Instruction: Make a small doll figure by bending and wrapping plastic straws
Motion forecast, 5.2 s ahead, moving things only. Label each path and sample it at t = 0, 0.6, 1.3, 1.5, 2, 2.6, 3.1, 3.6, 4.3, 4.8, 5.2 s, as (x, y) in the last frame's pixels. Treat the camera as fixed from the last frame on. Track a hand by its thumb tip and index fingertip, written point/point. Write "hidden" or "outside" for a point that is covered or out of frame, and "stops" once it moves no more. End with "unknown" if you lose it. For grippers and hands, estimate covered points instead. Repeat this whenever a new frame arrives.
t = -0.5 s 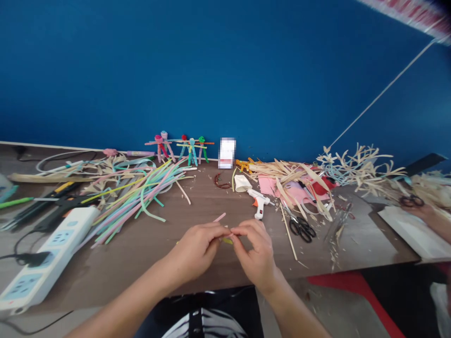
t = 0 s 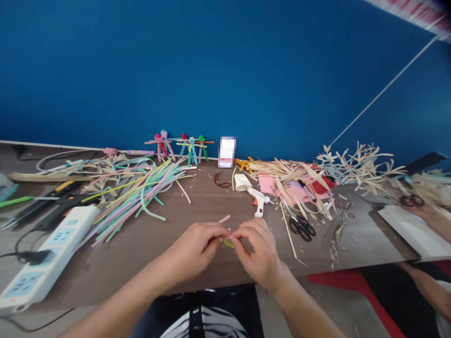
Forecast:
pink and yellow straw doll: (223, 238) (224, 242) (221, 234) (224, 228) (222, 237) (206, 227) (222, 226) (214, 224) (218, 230) (211, 215) (214, 201)
left hand: (221, 239)/(236, 242) (221, 238)/(225, 249) (227, 234)/(228, 238) (225, 228)/(230, 230) (226, 242)/(232, 248) (215, 235)/(221, 238) (224, 227)/(224, 233) (217, 231)/(223, 236) (221, 235)/(223, 240) (215, 220)/(220, 224) (221, 204)/(221, 209)
right hand: (237, 238)/(233, 241) (234, 239)/(230, 233) (237, 232)/(235, 236) (234, 231)/(232, 229) (231, 246)/(234, 251) (228, 233)/(227, 238) (235, 236)/(226, 234) (232, 229)/(229, 232) (229, 230)/(228, 232) (230, 224)/(222, 222) (228, 207)/(225, 209)

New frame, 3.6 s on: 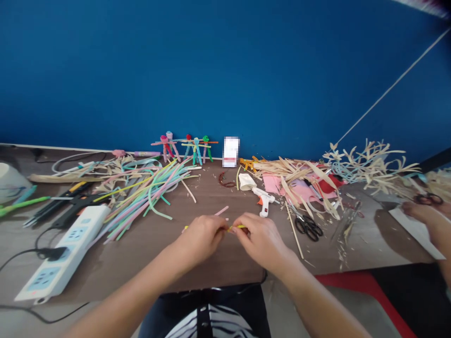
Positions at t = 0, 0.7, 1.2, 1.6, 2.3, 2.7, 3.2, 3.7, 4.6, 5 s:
pink and yellow straw doll: (220, 223) (224, 229) (217, 214) (219, 200) (217, 196) (215, 201) (220, 200) (217, 201) (210, 204) (220, 206)
left hand: (223, 230)/(229, 235) (227, 234)/(229, 239) (221, 219)/(226, 223) (226, 203)/(227, 209) (223, 197)/(226, 201) (222, 208)/(225, 210) (224, 201)/(227, 205) (225, 204)/(228, 208) (222, 207)/(224, 210) (228, 210)/(231, 216)
right hand: (238, 228)/(235, 231) (235, 229)/(234, 232) (236, 223)/(228, 221) (234, 206)/(230, 208) (234, 206)/(228, 205) (235, 202)/(231, 202) (237, 209)/(231, 208) (235, 210)/(230, 210) (236, 214)/(231, 214) (234, 210)/(232, 211)

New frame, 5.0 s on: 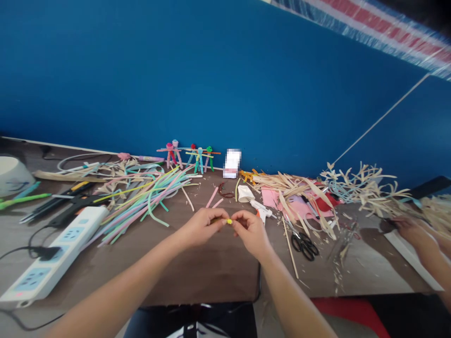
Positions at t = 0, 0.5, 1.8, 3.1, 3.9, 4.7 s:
pink and yellow straw doll: (218, 216) (210, 215) (221, 222) (208, 216) (217, 218) (207, 221)
left hand: (226, 221)/(228, 227) (223, 221)/(225, 225) (231, 229)/(225, 238) (225, 229)/(224, 233) (231, 228)/(229, 233) (223, 234)/(227, 233)
right hand: (231, 222)/(230, 222) (236, 222)/(231, 223) (235, 230)/(233, 233) (236, 222)/(237, 233) (235, 230)/(235, 234) (258, 218)/(265, 221)

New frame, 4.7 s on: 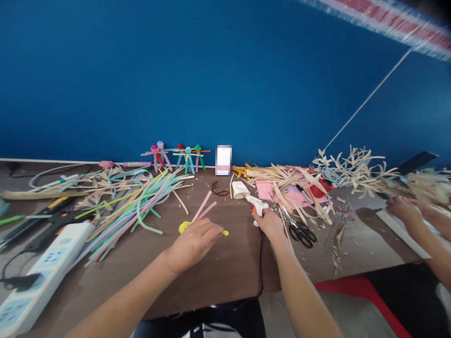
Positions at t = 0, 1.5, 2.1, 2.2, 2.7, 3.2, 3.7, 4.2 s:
pink and yellow straw doll: (201, 223) (193, 226) (194, 225) (193, 226) (178, 230) (148, 242) (124, 259) (120, 269)
white hot glue gun: (259, 207) (256, 228) (260, 223) (264, 215) (255, 203) stops
left hand: (218, 235)/(223, 234) (205, 243)/(217, 239) (206, 242)/(218, 238) (206, 242)/(217, 238) (200, 243)/(205, 241) (154, 239)/(161, 236) (135, 231)/(143, 220) (135, 237)/(145, 233)
right hand: (255, 213)/(262, 214) (265, 248)/(264, 239) (267, 241)/(267, 233) (266, 231)/(268, 225) (255, 207)/(262, 208) (178, 226)/(179, 225) (129, 207)/(126, 202) (119, 200)/(111, 197)

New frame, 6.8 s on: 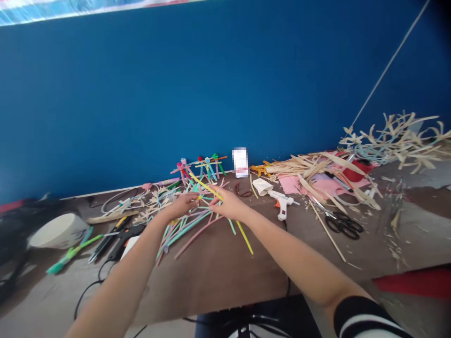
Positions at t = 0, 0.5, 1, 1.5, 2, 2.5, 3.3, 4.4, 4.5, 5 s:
pink and yellow straw doll: (185, 208) (195, 219) (244, 245) (251, 240) (209, 239) (205, 232) (233, 243) (243, 242) (246, 242) (248, 240)
long yellow straw: (224, 202) (224, 205) (254, 196) (261, 193) (361, 208) (407, 237) (278, 243) (285, 265) (283, 268) (280, 270)
left hand: (201, 202)/(204, 206) (194, 222)/(196, 228) (247, 245)/(252, 255) (267, 244)/(272, 247) (219, 245)/(222, 252) (210, 235)/(213, 237) (241, 223)/(246, 219) (255, 234)/(254, 233) (256, 235)/(255, 234) (259, 233)/(256, 233)
right hand: (213, 207)/(208, 190) (212, 202)/(208, 205) (252, 187)/(249, 187) (260, 197)/(258, 196) (368, 192)/(367, 188) (375, 215)/(370, 204) (263, 232)/(254, 227) (258, 243)/(255, 243) (262, 240)/(260, 240) (281, 209)/(288, 208)

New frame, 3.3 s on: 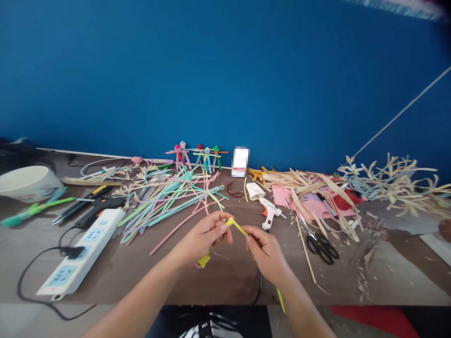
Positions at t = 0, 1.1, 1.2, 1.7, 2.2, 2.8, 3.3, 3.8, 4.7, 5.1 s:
pink and yellow straw doll: (215, 241) (225, 243) (227, 243) (230, 242) (230, 235) (231, 236) (230, 235) (233, 231) (233, 233) (234, 235)
white hot glue gun: (269, 210) (269, 210) (269, 210) (270, 209) (288, 212) (280, 218) (279, 217) (282, 210) (274, 212) (274, 212)
long yellow straw: (259, 252) (261, 276) (259, 278) (255, 280) (246, 282) (243, 287) (243, 286) (242, 284) (246, 283) (247, 287)
left hand: (229, 224)/(234, 220) (239, 237)/(238, 236) (240, 238)/(238, 238) (243, 237)/(239, 236) (240, 236)/(238, 236) (243, 241)/(242, 244) (242, 240)/(242, 244) (243, 236)/(243, 238) (241, 232)/(239, 230) (241, 235)/(240, 233)
right hand: (247, 237)/(239, 229) (239, 247)/(236, 246) (244, 245)/(241, 244) (267, 218)/(274, 219) (290, 224)/(288, 219) (299, 234)/(292, 218) (298, 234)/(291, 218) (284, 217)/(282, 214) (241, 238)/(241, 236) (241, 236)/(241, 238)

